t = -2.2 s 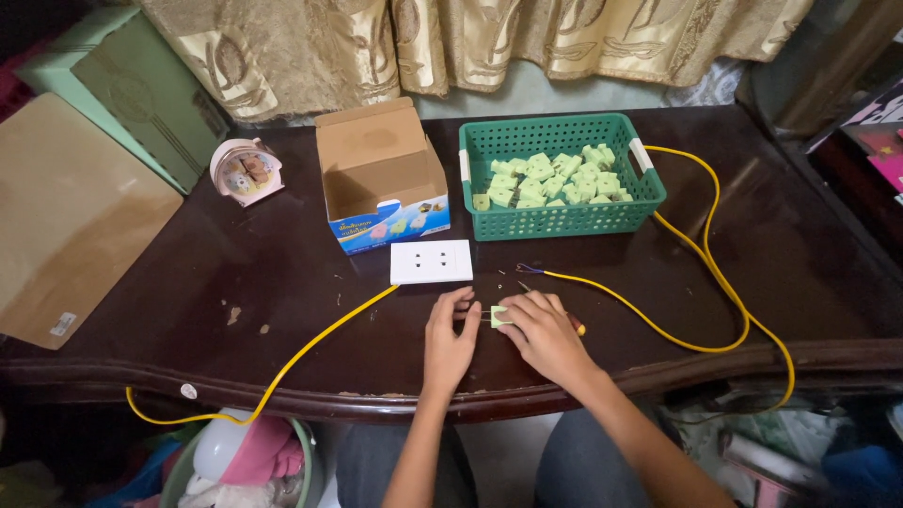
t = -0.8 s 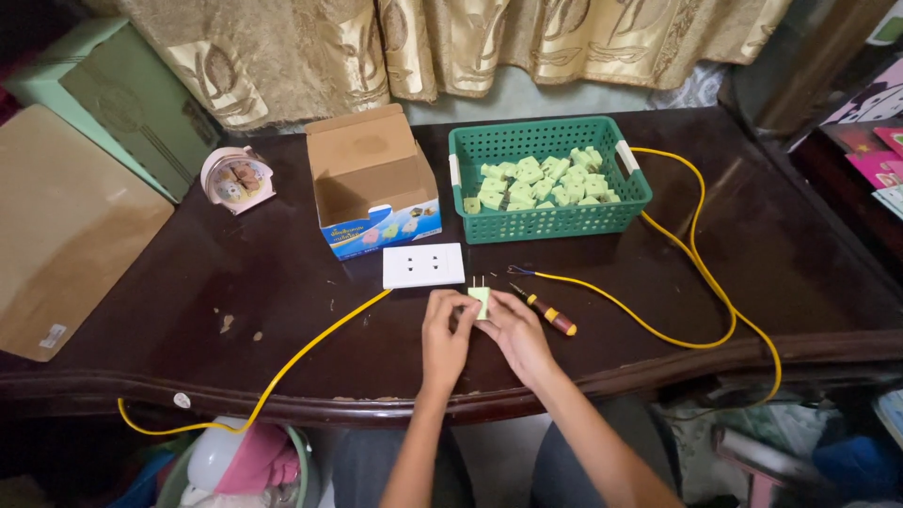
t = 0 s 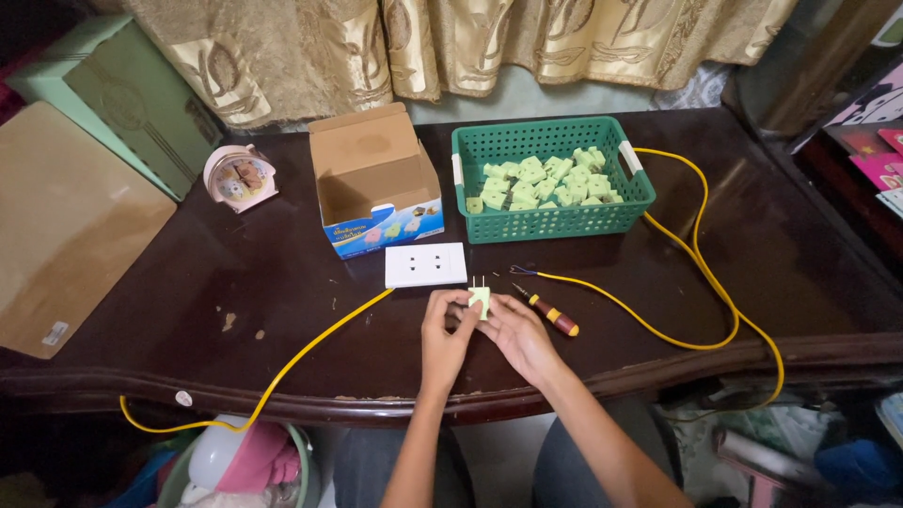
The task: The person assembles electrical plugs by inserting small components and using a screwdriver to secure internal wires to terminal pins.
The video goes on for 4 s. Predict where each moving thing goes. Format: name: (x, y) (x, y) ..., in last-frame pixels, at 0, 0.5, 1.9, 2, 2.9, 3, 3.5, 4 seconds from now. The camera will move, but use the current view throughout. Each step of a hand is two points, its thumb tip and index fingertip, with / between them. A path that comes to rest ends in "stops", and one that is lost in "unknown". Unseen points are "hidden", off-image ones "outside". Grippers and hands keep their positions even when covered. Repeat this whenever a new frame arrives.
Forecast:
light green two-pin plug: (478, 301) (486, 294) (459, 284) (459, 284) (468, 292) (468, 293) (452, 287) (453, 287)
red and yellow screwdriver: (550, 312) (550, 312) (550, 312) (550, 312) (550, 312) (550, 312) (529, 301) (493, 307)
left hand: (478, 304)/(471, 298) (483, 308)/(483, 295) (461, 297)/(458, 287) (462, 297)/(459, 287) (468, 299)/(468, 288) (468, 300)/(471, 291) (450, 294)/(457, 287) (448, 293)/(453, 286)
right hand: (488, 299)/(479, 294) (495, 294)/(490, 293) (497, 279)/(504, 279) (498, 279)/(502, 280) (475, 295)/(479, 289) (474, 292)/(482, 283) (535, 310)/(537, 299) (487, 317)/(495, 303)

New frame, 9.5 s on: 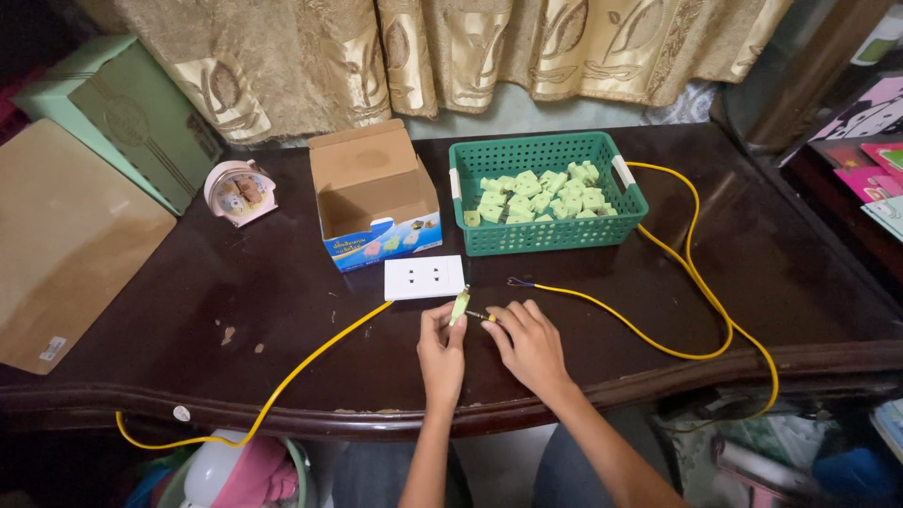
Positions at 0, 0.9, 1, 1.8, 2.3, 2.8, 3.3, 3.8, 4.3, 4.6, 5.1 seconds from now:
red and yellow screwdriver: (495, 320) (497, 323) (496, 319) (498, 325) (500, 329) (486, 324) (509, 355) (501, 353) (485, 332) (492, 343) (500, 362)
right hand: (486, 323)/(487, 313) (486, 327)/(491, 319) (486, 321)/(489, 315) (486, 327)/(493, 317) (485, 335)/(492, 315) (487, 328)/(494, 331) (481, 331)/(484, 340) (492, 322)/(482, 355) (486, 334)/(497, 359) (489, 329)/(485, 354) (484, 333)/(478, 355)

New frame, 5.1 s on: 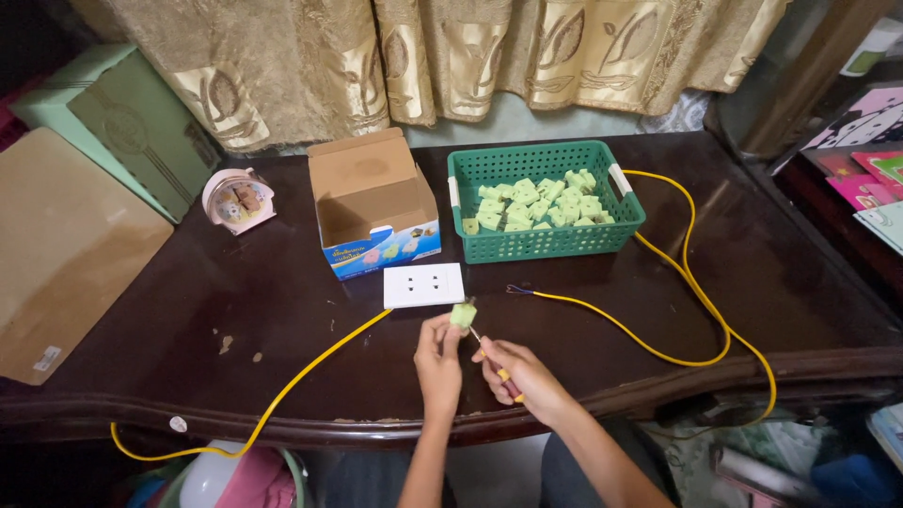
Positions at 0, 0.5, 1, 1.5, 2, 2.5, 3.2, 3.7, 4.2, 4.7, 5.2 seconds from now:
light green two-pin plug: (463, 315) (425, 286) hidden hidden hidden hidden hidden hidden hidden hidden hidden
light green two-pin plug: (471, 226) (471, 226) (471, 226) (471, 226) (471, 226) (471, 226) (471, 226) (487, 212) (504, 198) (498, 286) (486, 338)
red and yellow screwdriver: (498, 368) (513, 354) (516, 340) (516, 339) (517, 338) (519, 336) (517, 338) (516, 337) (517, 337) (520, 354) (530, 318)
left hand: (454, 328)/(457, 320) (435, 292)/(418, 273) (386, 219)/(394, 218) (390, 238)/(387, 233) (430, 210)/(388, 224) (428, 264)/(424, 244) (423, 204)/(422, 207) (484, 219)/(481, 227) (498, 219)/(503, 173) (511, 303)/(501, 257) (508, 352)/(481, 322)
right hand: (483, 339)/(477, 362) (500, 330)/(495, 338) (507, 338)/(513, 355) (507, 339)/(512, 354) (507, 337)/(512, 353) (508, 335)/(513, 352) (507, 337)/(514, 354) (506, 336)/(514, 352) (507, 335)/(513, 351) (515, 329)/(504, 336) (525, 324)/(526, 302)

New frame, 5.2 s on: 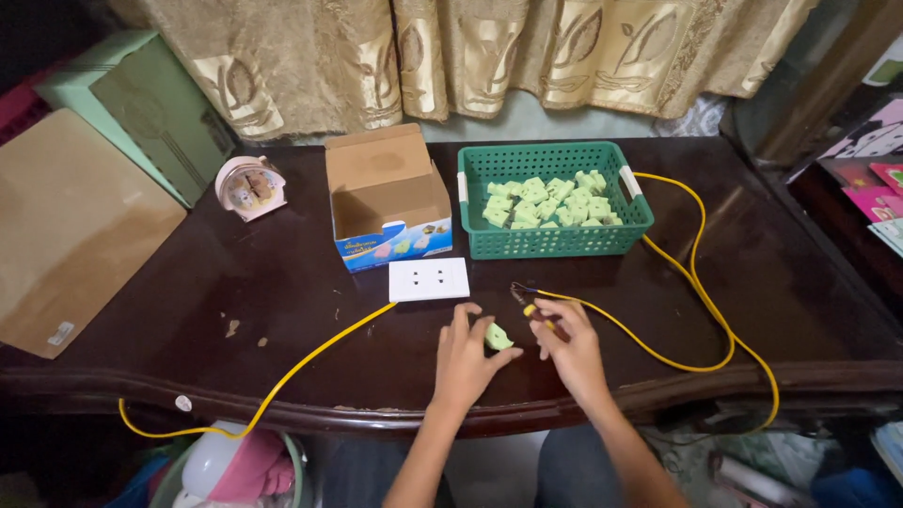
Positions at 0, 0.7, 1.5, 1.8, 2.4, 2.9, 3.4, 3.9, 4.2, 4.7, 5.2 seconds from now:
red and yellow screwdriver: (540, 319) (526, 313) (510, 311) (509, 310) (512, 313) (510, 306) stops
left hand: (517, 351)/(491, 320) (510, 361)/(493, 339) (507, 360)/(492, 339) (508, 357)/(493, 337) (506, 356)/(497, 333) (506, 349)/(500, 329) stops
right hand: (535, 324)/(537, 302) (527, 305)/(527, 288) (508, 303)/(517, 291) (509, 300)/(511, 290) (507, 306)/(516, 293) (521, 289)/(504, 276) (508, 295)/(503, 284) (499, 301)/(518, 291) (514, 291)/(501, 282) (504, 297)/(512, 289) (507, 300)/(515, 278)

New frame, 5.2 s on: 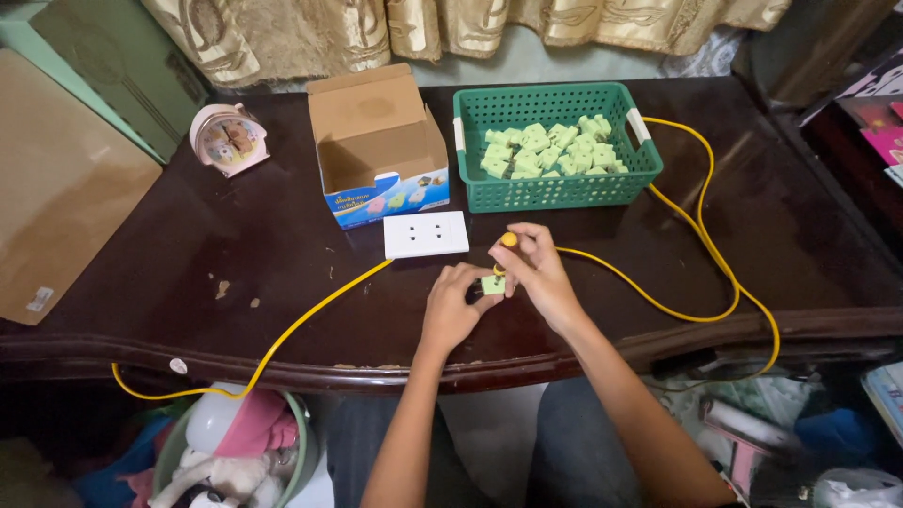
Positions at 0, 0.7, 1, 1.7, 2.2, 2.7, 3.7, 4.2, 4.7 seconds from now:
right hand: (500, 251)/(509, 228) (513, 237)/(506, 224) (507, 241)/(509, 236) (511, 239)/(505, 234) (502, 245)/(516, 236) (511, 240)/(510, 224) (507, 241)/(508, 233) (513, 246)/(517, 238) (516, 249)/(517, 239)

